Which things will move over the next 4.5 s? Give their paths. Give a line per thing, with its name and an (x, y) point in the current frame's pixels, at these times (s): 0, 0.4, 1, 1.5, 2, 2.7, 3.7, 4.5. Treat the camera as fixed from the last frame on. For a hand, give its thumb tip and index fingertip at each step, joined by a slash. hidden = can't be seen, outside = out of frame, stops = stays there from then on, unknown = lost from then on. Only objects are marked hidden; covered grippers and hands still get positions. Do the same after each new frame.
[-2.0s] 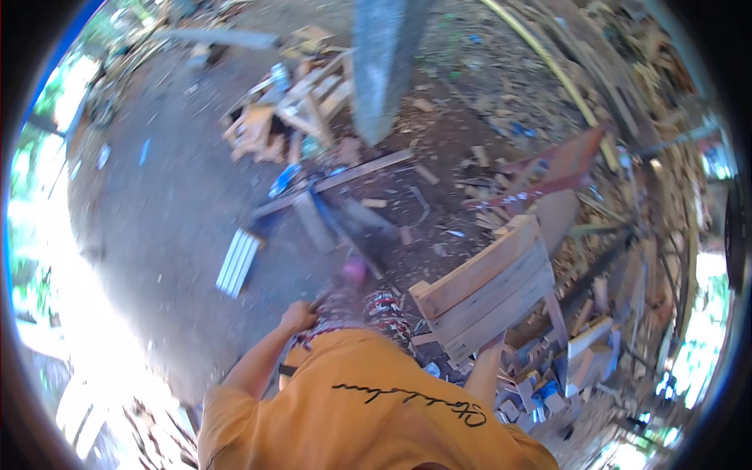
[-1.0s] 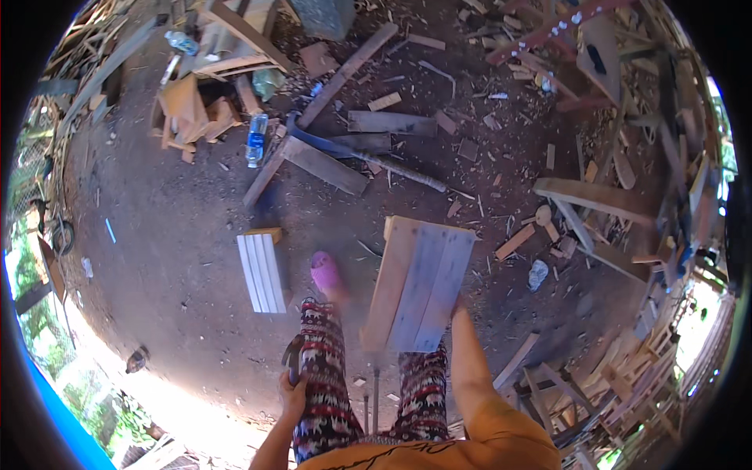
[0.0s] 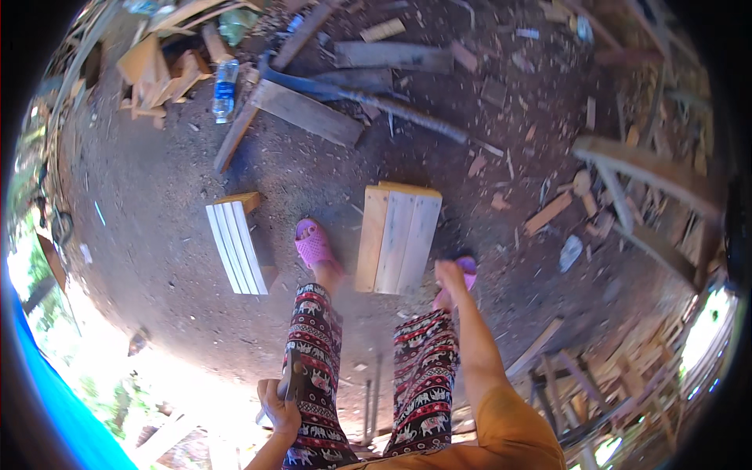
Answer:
wooden-handled hammer: (280, 390) (273, 387) (261, 399) (207, 398) (44, 358) (139, 314) (158, 389) (232, 434)
left hand: (291, 388)/(283, 388) (284, 388)/(278, 391) (267, 405)/(272, 400) (205, 404)/(220, 399) unknown
right hand: (434, 265)/(433, 274) (449, 389)/(462, 378) (359, 380)/(386, 363) (220, 346)/(223, 321) (89, 389)/(79, 366) (154, 331)/(155, 316) (165, 393)/(162, 388) (234, 436)/(231, 431)

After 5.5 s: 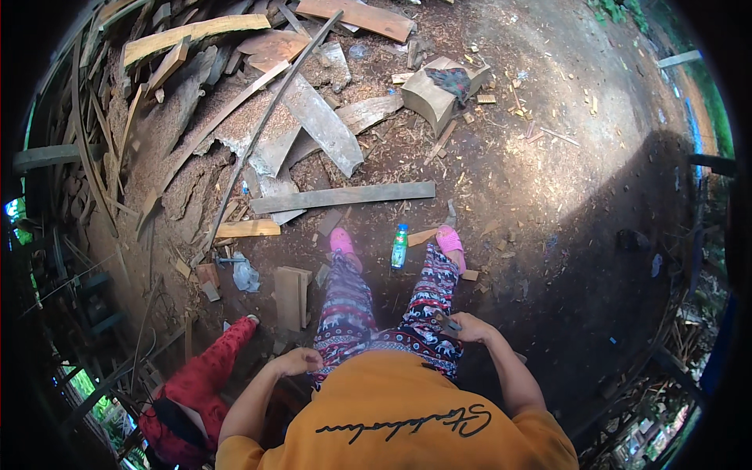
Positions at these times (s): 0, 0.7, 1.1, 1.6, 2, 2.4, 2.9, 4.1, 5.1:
wooden-handled hammer: (448, 324) (396, 341) (364, 340) (322, 317) (308, 302) (308, 304) (309, 313) (435, 397) (484, 444)
blue-handled claw hammer: (231, 260) (231, 260) (231, 260) (231, 260) (232, 260) (232, 265) (229, 268) (413, 250) (555, 387)
clear plastic bag of nails: (244, 275) (244, 275) (244, 275) (244, 275) (244, 275) (251, 269) (239, 289) (386, 301) (554, 391)
left hand: (322, 367)/(322, 366) (264, 339)/(261, 339) (239, 310)/(237, 304) (248, 270)/(238, 280) (246, 259)/(240, 277) (245, 268)/(244, 275) (235, 285)/(232, 289) (388, 265)/(379, 260) (552, 383)/(549, 381)
right hand: (444, 336)/(446, 333) (388, 343)/(394, 345) (356, 337)/(362, 339) (313, 310)/(316, 317) (302, 300)/(304, 306) (302, 300)/(305, 306) (302, 307)/(304, 313) (435, 393)/(432, 391) (491, 443)/(482, 440)

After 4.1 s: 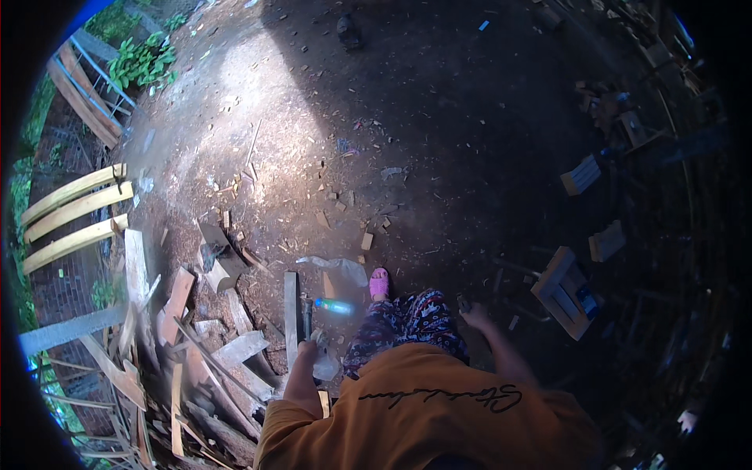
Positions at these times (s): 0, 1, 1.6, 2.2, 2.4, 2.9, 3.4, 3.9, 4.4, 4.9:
wooden-handled hammer: (465, 307) (577, 214) (608, 210) (628, 207) (631, 214) (628, 176) (587, 159) (591, 157) (604, 171) (614, 149)
blue-handled claw hammer: (307, 320) (506, 117) (556, 142) (562, 223) (565, 243) (559, 230) (539, 223) (540, 219) (540, 221) (553, 202)
clear plastic bag of nails: (323, 358) (498, 126) (569, 160) (584, 243) (588, 263) (578, 246) (558, 234) (553, 227) (555, 236) hidden
left hand: (313, 343)/(313, 347) (494, 125)/(493, 130) (555, 154)/(545, 158) (565, 239)/(563, 246) (570, 257)/(567, 265) (563, 243)/(558, 248) (545, 237)/(543, 241) (542, 231)/(536, 232) (538, 215)/(532, 220) (545, 205)/(536, 211)
right hand: (456, 309)/(460, 308) (575, 206)/(572, 216) (646, 216)/(640, 216) (626, 230)/(621, 227) (637, 243)/(633, 246) (619, 191)/(617, 191) (586, 163)/(585, 161) (590, 159)/(591, 158) (606, 173)/(607, 175) (611, 151)/(611, 146)

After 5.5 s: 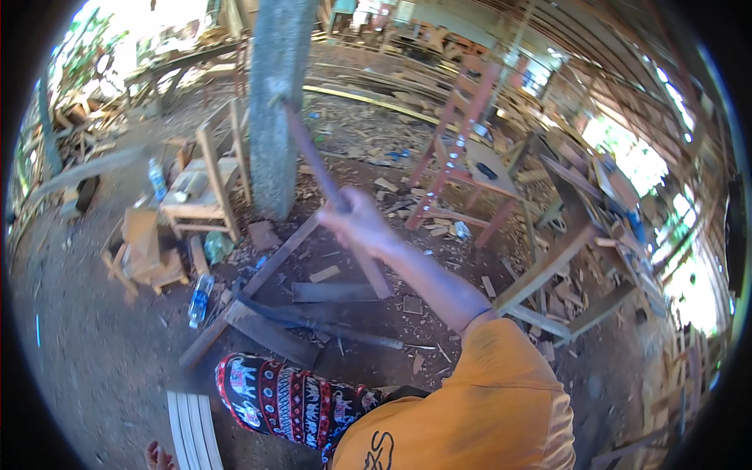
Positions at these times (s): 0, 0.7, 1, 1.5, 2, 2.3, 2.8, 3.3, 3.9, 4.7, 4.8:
wooden-handled hammer: (335, 197) (628, 198) (633, 248) (622, 245) hidden hidden hidden hidden hidden hidden hidden
left hand: (162, 454)/(158, 446) (198, 403)/(200, 394) (217, 397)/(220, 391) (213, 407)/(219, 405) outside outside outside outside outside outside outside
right hand: (322, 214)/(333, 207) (624, 184)/(636, 201) (634, 233)/(642, 248) (626, 233)/(638, 251) (619, 197)/(638, 208) (462, 170)/(466, 158) (210, 317)/(212, 315) (184, 397)/(182, 395) outside outside outside

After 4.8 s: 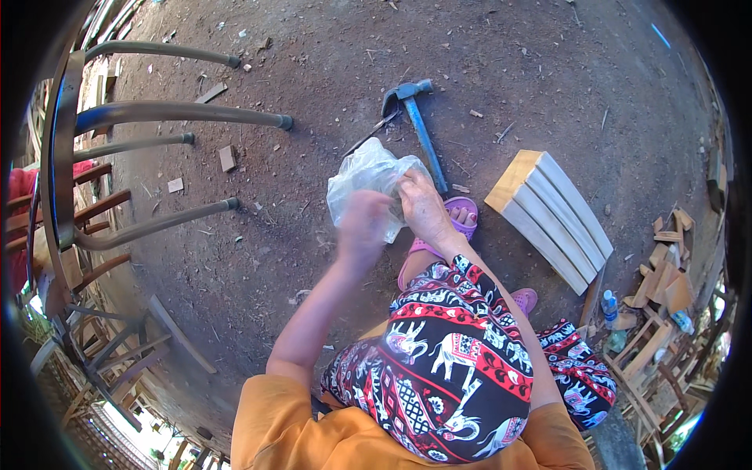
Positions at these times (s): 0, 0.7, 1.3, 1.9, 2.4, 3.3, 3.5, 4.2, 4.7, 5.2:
blue-handled claw hammer: (419, 132) (419, 132) (410, 120) (430, 119) (521, 136) (565, 322) (562, 311) (550, 313) stops
clear plastic bag of nails: (376, 188) (358, 165) (360, 177) (368, 174) stops
pale wooden slat: (544, 247) (544, 247) (544, 247) (544, 247) (544, 247) (544, 247) (544, 247) (531, 237) (523, 234) (507, 219)
left hand: (381, 214)/(385, 197) (385, 185)/(389, 168) (375, 184)/(373, 173) (366, 191)/(362, 181) (370, 178)/(365, 171) (493, 130)/(503, 121) (530, 210)/(531, 206) (504, 282)/(502, 278) (536, 269)/(533, 265) (523, 274)/(522, 268)
right hand: (401, 195)/(391, 167) (401, 189)/(399, 186) (422, 164)/(432, 151) (428, 134)/(435, 145) (491, 106)/(498, 124) (556, 316)/(560, 313) (551, 306)/(561, 306) (543, 266)/(570, 270) (547, 268)/(571, 272) (534, 276)/(555, 278)

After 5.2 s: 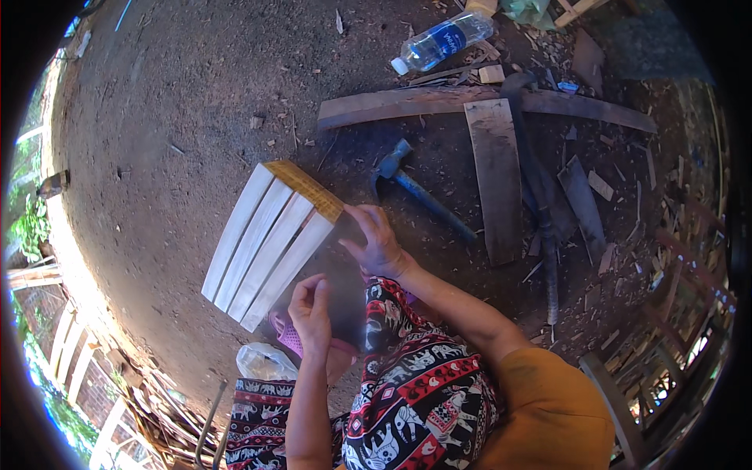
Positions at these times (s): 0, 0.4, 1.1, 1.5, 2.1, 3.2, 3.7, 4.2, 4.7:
pale wooden slat: (286, 270) (286, 271) (289, 267) (291, 267) (293, 263) (295, 259) (294, 263) (293, 265) (299, 260)
left hand: (322, 283)/(321, 277) (333, 270)/(325, 266) (278, 284)/(287, 274) (285, 280)/(291, 277) (288, 276)/(294, 273) (256, 325)/(257, 317) (269, 309)/(268, 306) stops
right hand: (345, 241)/(349, 207) (359, 220)/(354, 213) (335, 218)/(332, 210) (338, 216)/(336, 207) (342, 212)/(340, 206) (352, 198)/(351, 187) (360, 192)/(361, 181) (360, 194)/(359, 183) (359, 196)/(359, 187)

